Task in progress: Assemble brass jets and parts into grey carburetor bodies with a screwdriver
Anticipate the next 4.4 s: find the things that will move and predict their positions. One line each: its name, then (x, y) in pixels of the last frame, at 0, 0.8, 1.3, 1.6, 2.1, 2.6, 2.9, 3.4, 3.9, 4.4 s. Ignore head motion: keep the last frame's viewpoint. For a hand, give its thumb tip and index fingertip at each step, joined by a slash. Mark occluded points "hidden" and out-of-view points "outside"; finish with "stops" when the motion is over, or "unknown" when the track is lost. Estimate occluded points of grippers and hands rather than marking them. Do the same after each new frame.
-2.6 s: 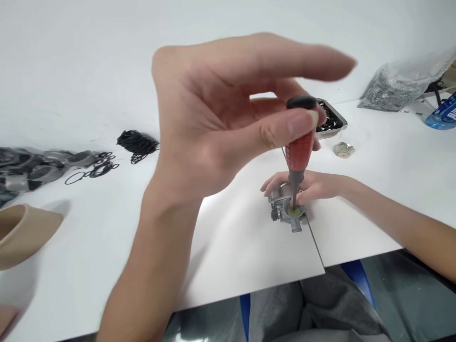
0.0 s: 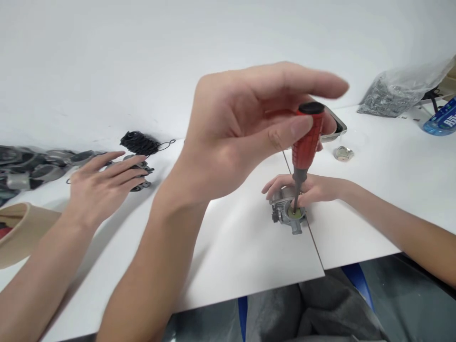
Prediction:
red-handled screwdriver: (304, 154) (307, 155) (303, 154) (301, 157) (306, 163) (315, 165) (313, 161) (310, 160) (308, 164) (319, 163)

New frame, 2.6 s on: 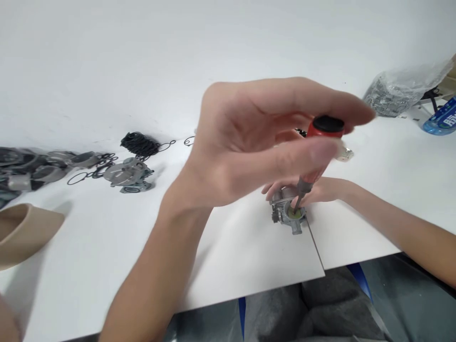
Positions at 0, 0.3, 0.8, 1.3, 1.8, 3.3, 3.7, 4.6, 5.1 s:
red-handled screwdriver: (314, 167) (311, 163) (309, 161) (308, 165) (317, 165) (294, 163) (302, 161) (304, 165) hidden
grey carburetor body with brass plate: (289, 211) (289, 211) (290, 211) (290, 211) (288, 211) (287, 214) (291, 220) stops

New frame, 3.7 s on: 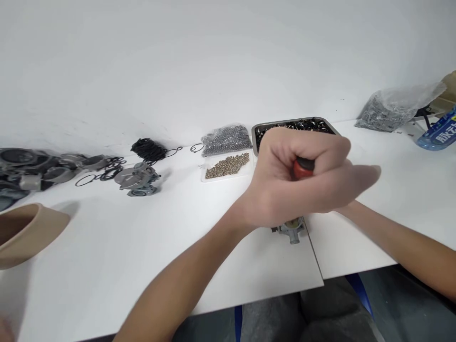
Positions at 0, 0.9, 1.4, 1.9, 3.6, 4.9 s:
red-handled screwdriver: (302, 173) (304, 178) (315, 184) (236, 164) (252, 178) (261, 176)
grey carburetor body with brass plate: (291, 228) (290, 226) (290, 225) (287, 222) hidden (412, 146)
left hand: (370, 170)/(285, 180) (373, 147)/(294, 191) (346, 169)/(320, 171) (222, 146)/(219, 154) (246, 166)/(239, 170) (154, 167)/(147, 161)

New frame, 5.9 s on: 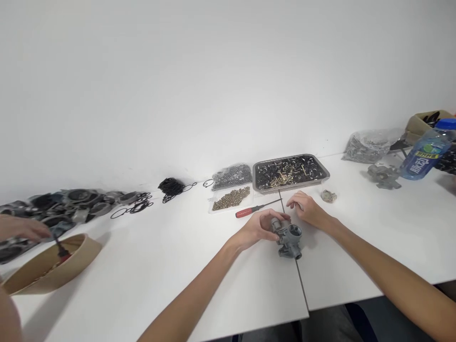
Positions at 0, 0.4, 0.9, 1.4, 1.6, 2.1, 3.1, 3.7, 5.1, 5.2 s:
brass shaft with black lever: hidden hidden hidden hidden hidden (262, 179) (268, 185) (257, 192) (251, 203) (249, 201)
left hand: (281, 241)/(282, 221) (273, 250)/(272, 230) (265, 241)/(274, 222) (253, 213)/(254, 210) (252, 212)/(252, 210) (252, 203)/(247, 197) (257, 205)/(256, 205) (242, 197)/(238, 197) (249, 202)/(247, 198) (251, 203)/(247, 197)
right hand: (299, 204)/(289, 210) (310, 181)/(300, 181) (290, 178)/(282, 180) (291, 181)/(286, 184) (292, 180)/(286, 183) (262, 178)/(258, 177) (268, 184)/(269, 184) (265, 190)/(258, 191) (252, 199)/(248, 197) (250, 197)/(247, 195)

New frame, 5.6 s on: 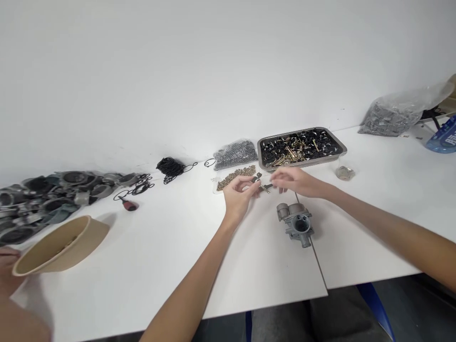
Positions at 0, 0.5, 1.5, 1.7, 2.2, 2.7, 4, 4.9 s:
grey carburetor body: (297, 222) (295, 218) (290, 209) stops
brass shaft with black lever: (259, 181) (269, 190) (271, 200) (279, 207) stops
left hand: (262, 181)/(254, 180) (266, 186)/(258, 191) (271, 197)/(262, 199) (272, 201)/(270, 208) (276, 209)/(274, 209) stops
right hand: (271, 184)/(269, 184) (282, 200)/(281, 202) (284, 188)/(285, 190) (284, 189)/(284, 191) (283, 191)/(283, 193) stops

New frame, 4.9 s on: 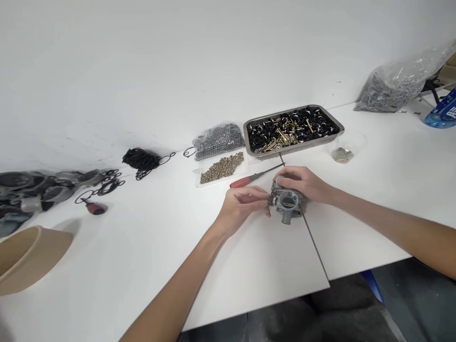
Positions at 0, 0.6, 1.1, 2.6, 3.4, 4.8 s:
red-handled screwdriver: (252, 178) (252, 178) (252, 178) (252, 178) (251, 178) (143, 177)
brass shaft with black lever: (274, 199) (275, 201) (279, 208) stops
left hand: (269, 203)/(268, 198) (270, 205)/(270, 200) (276, 213)/(271, 207) (271, 201)/(270, 205) (249, 184)/(254, 184) (132, 169)/(131, 177)
right hand: (276, 180)/(276, 182) (276, 181)/(275, 184) (275, 189)/(272, 191) (347, 152)/(343, 151) (349, 149)/(351, 154) (353, 146)/(351, 148)

